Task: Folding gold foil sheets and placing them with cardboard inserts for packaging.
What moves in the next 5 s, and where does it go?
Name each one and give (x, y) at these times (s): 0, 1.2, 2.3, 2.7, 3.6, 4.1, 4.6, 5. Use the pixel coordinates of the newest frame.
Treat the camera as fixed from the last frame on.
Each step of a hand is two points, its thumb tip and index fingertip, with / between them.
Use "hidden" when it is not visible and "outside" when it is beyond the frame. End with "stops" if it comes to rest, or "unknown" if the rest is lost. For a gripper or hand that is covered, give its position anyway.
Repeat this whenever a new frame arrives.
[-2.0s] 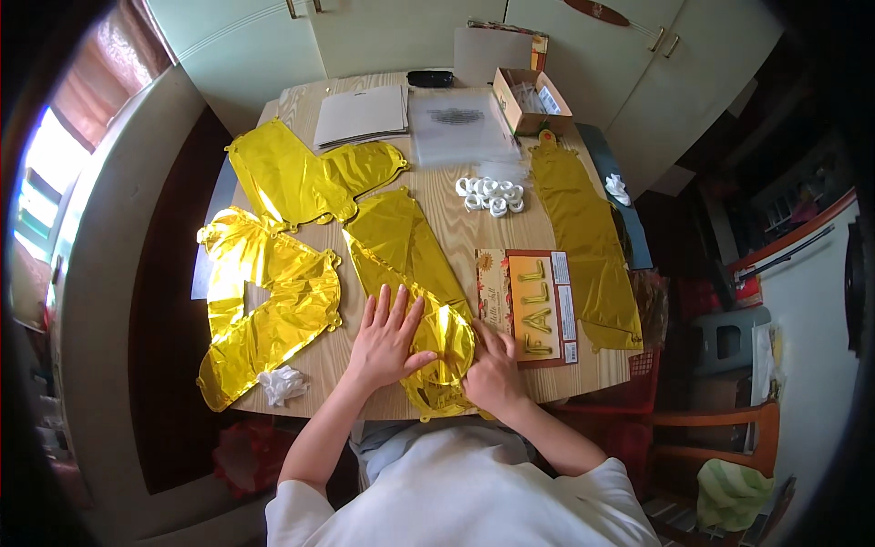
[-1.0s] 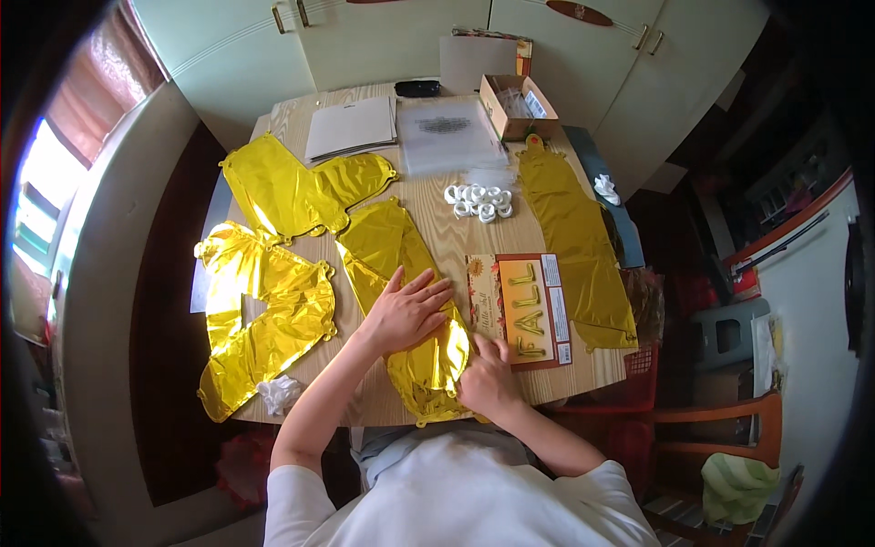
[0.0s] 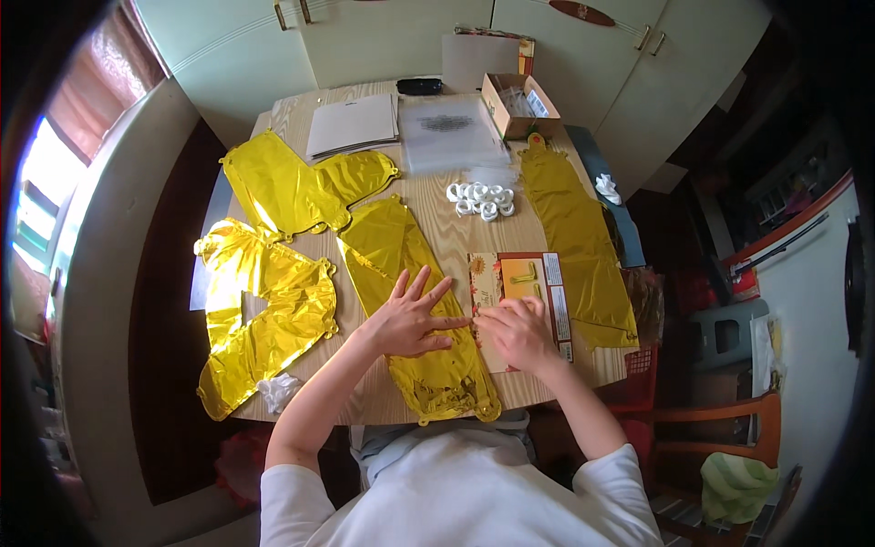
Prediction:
FALL printed cardboard insert: (520, 301) (520, 301) (520, 301) (520, 301) (520, 301) (520, 301) (525, 313) (534, 345)
left hand: (452, 345)/(466, 319) (460, 338)/(459, 302) (448, 276)/(431, 247) (443, 254)/(421, 232) (432, 264)/(408, 211) (431, 265)/(409, 213) (423, 263)/(404, 220) (404, 373)/(389, 326)
right hand: (491, 332)/(480, 323) (495, 331)/(474, 334) (492, 329)/(474, 333) (492, 330)/(473, 334) (488, 330)/(478, 332) (493, 334)/(482, 339) (533, 355)/(540, 305) (543, 404)/(540, 380)

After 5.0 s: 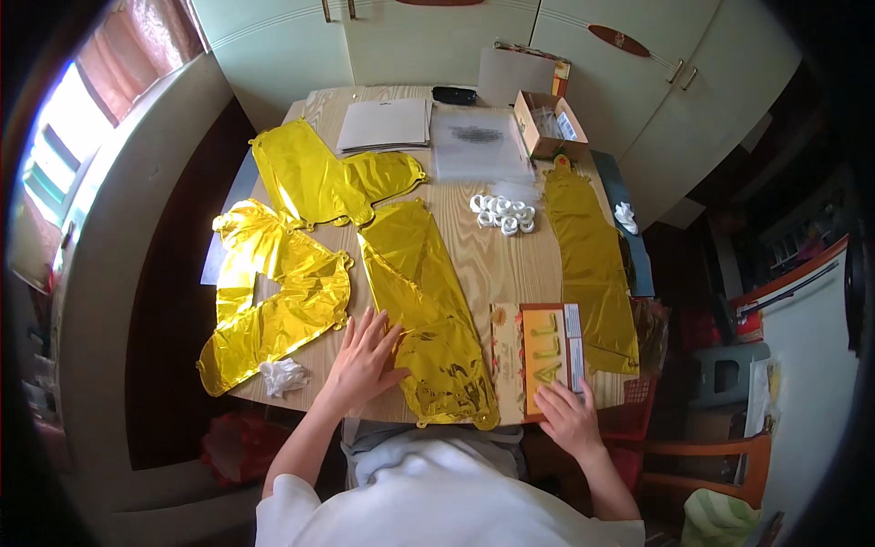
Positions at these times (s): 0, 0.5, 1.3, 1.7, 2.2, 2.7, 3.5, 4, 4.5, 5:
gold foil letter balloon: (427, 312) (432, 313) (443, 349) (443, 349) (443, 349) (443, 349) (443, 349) (443, 342) (440, 350) (431, 271)
FALL printed cardboard insert: (539, 360) (576, 364) (426, 281) (425, 290) (426, 282) stops
left hand: (407, 373)/(398, 325) (410, 372)/(407, 324) (380, 305)/(358, 261) (388, 316)/(381, 286) (411, 318)/(412, 288) (412, 313)/(411, 280) (415, 308)/(427, 287) (415, 308)/(426, 288) (416, 309)/(426, 288) (394, 316)/(406, 293)
right hand: (539, 420)/(539, 396) (615, 415)/(624, 394) (492, 284)/(483, 256) (468, 310)/(459, 289) (466, 291)/(458, 272) (469, 291)/(460, 277) (465, 310)/(463, 279) (492, 407)/(471, 390) (478, 350)/(469, 344) (455, 271)/(465, 273)

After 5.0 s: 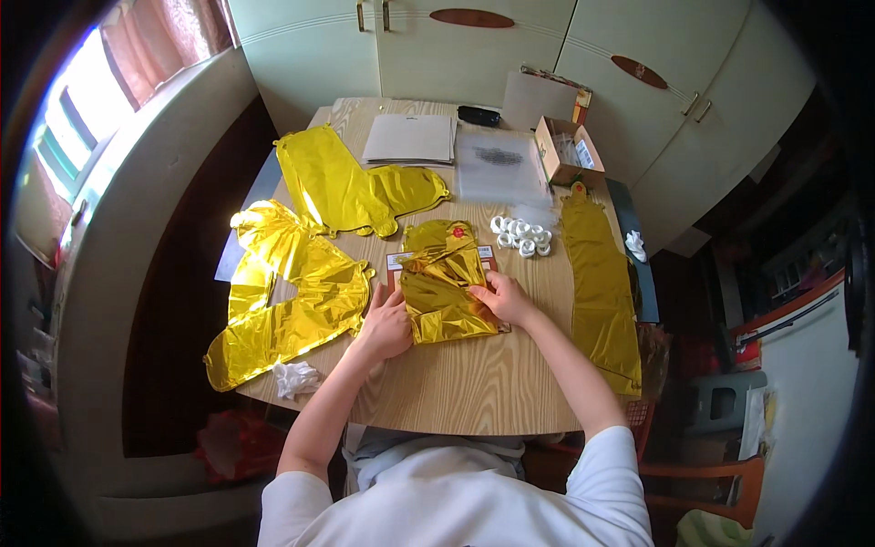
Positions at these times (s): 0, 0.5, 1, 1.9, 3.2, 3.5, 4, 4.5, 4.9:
gold foil letter balloon: (446, 287) (447, 349) (447, 350) (444, 351) (444, 349) (445, 348) (449, 342) stops
FALL printed cardboard insert: (444, 293) (446, 351) (398, 348) (397, 346) (396, 343) stops
left hand: (407, 328)/(420, 307) (401, 390)/(409, 374) (423, 428)/(430, 404) (465, 456)/(474, 411) (471, 460)/(473, 407) (472, 461)/(482, 405) (473, 460)/(468, 396) (454, 443)/(429, 379) (435, 433)/(399, 373)
right hand: (470, 289)/(479, 290) (475, 361)/(480, 357) (477, 364)/(482, 352) (477, 362)/(482, 351) (476, 362)/(480, 346) (472, 365)/(484, 343) (474, 404)/(495, 346) (477, 388)/(496, 339) (477, 377)/(489, 337)

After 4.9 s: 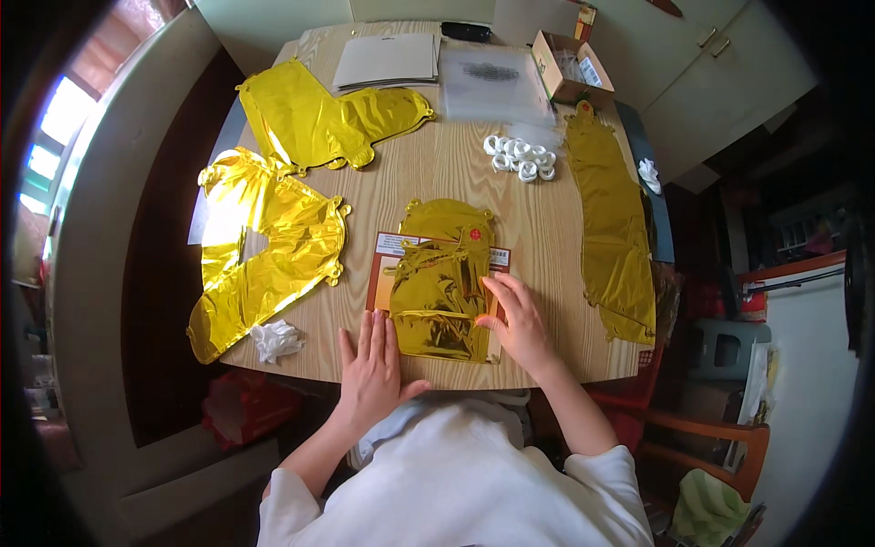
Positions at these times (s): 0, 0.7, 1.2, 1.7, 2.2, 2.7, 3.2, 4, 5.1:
gold foil letter balloon: (443, 280) (444, 280) (444, 282) (444, 279) (448, 254) (448, 254) (441, 243) (444, 236) (446, 236)
FALL printed cardboard insert: (383, 280) (439, 294) (458, 277) (622, 171) (439, 352) (432, 342) (433, 335) (438, 322) (439, 320)
left hand: (432, 386)/(388, 322) (468, 400)/(471, 336) (469, 397)/(470, 334) (469, 394)/(464, 330) (357, 323)/(354, 289) (409, 359)/(401, 319) (460, 372)/(458, 320) (472, 355)/(467, 301) (472, 352)/(466, 297)
right hand: (476, 322)/(488, 277) (482, 281)/(505, 234) (518, 224)/(517, 225) (674, 250)/(671, 244) (495, 423)/(491, 425) (481, 363)/(478, 341) (471, 273)/(467, 228) (475, 249)/(477, 205) (462, 236)/(469, 199)

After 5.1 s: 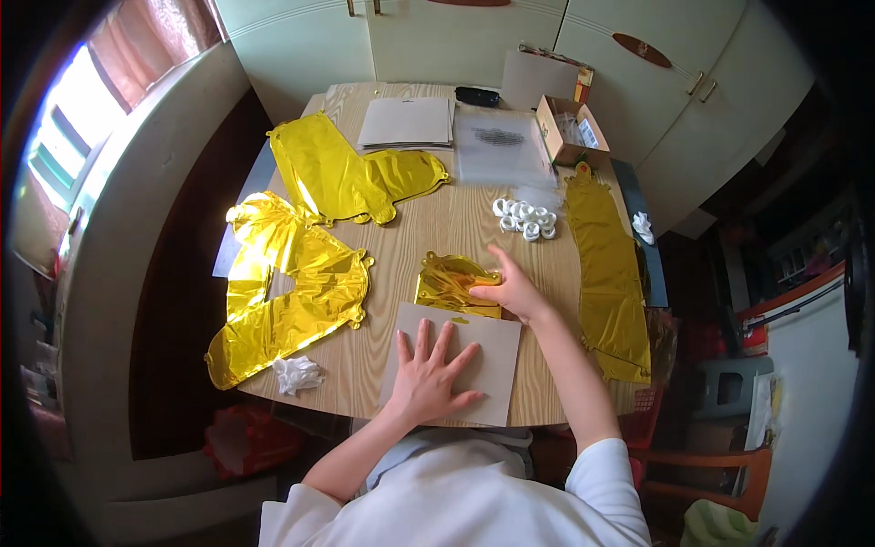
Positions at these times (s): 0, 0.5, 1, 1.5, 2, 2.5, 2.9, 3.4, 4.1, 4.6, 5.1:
gold foil letter balloon: (458, 289) (457, 294) (455, 292) (446, 336) (449, 337) (457, 339) (455, 341) (451, 345) (453, 346) (453, 342) (459, 350)
FALL printed cardboard insert: (450, 364) (448, 364) (447, 368) (447, 372) (448, 378) (453, 393) stops
right hand: (471, 290)/(478, 256) (476, 307)/(477, 298) (475, 298)/(475, 293) (479, 348)/(466, 338) (475, 359)/(466, 349) (476, 373)/(473, 363) (478, 379)/(476, 363) (474, 375)/(487, 336) (469, 377)/(486, 334) (468, 378)/(488, 330) (475, 378)/(487, 322)

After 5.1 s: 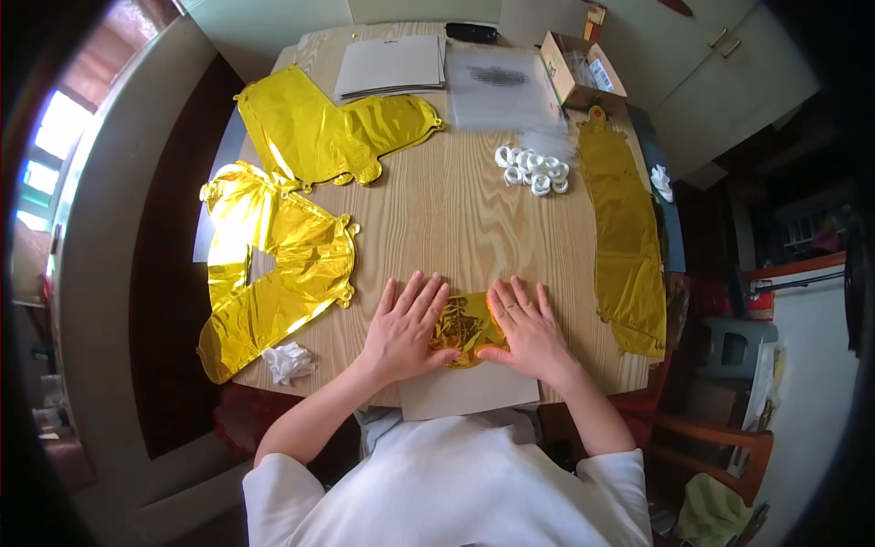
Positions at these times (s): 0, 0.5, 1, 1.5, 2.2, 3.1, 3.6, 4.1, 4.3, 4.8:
gold foil letter balloon: (462, 328) (457, 330) (463, 330) (462, 329) (462, 334) (390, 368) (341, 339) (457, 341) (462, 336) (463, 337)
FALL printed cardboard insert: (466, 373) (466, 373) (466, 373) (467, 369) (624, 316) (560, 315) (492, 324) (478, 328) stops
left hand: (457, 354)/(442, 285) (440, 358)/(414, 294) (480, 338)/(494, 297) (482, 341)/(498, 302) (495, 371)/(485, 304) (359, 388)/(373, 371) (305, 348)/(328, 327) (432, 337)/(456, 332) (432, 331)/(458, 328) (422, 335)/(417, 304)
right hand: (480, 352)/(492, 289) (489, 344)/(496, 290) (491, 370)/(495, 327) (491, 418)/(486, 409) (685, 346)/(685, 341) (619, 326)/(622, 320) (455, 384)/(450, 365) (511, 352)/(517, 325) (503, 340)/(505, 297) (489, 355)/(491, 289)

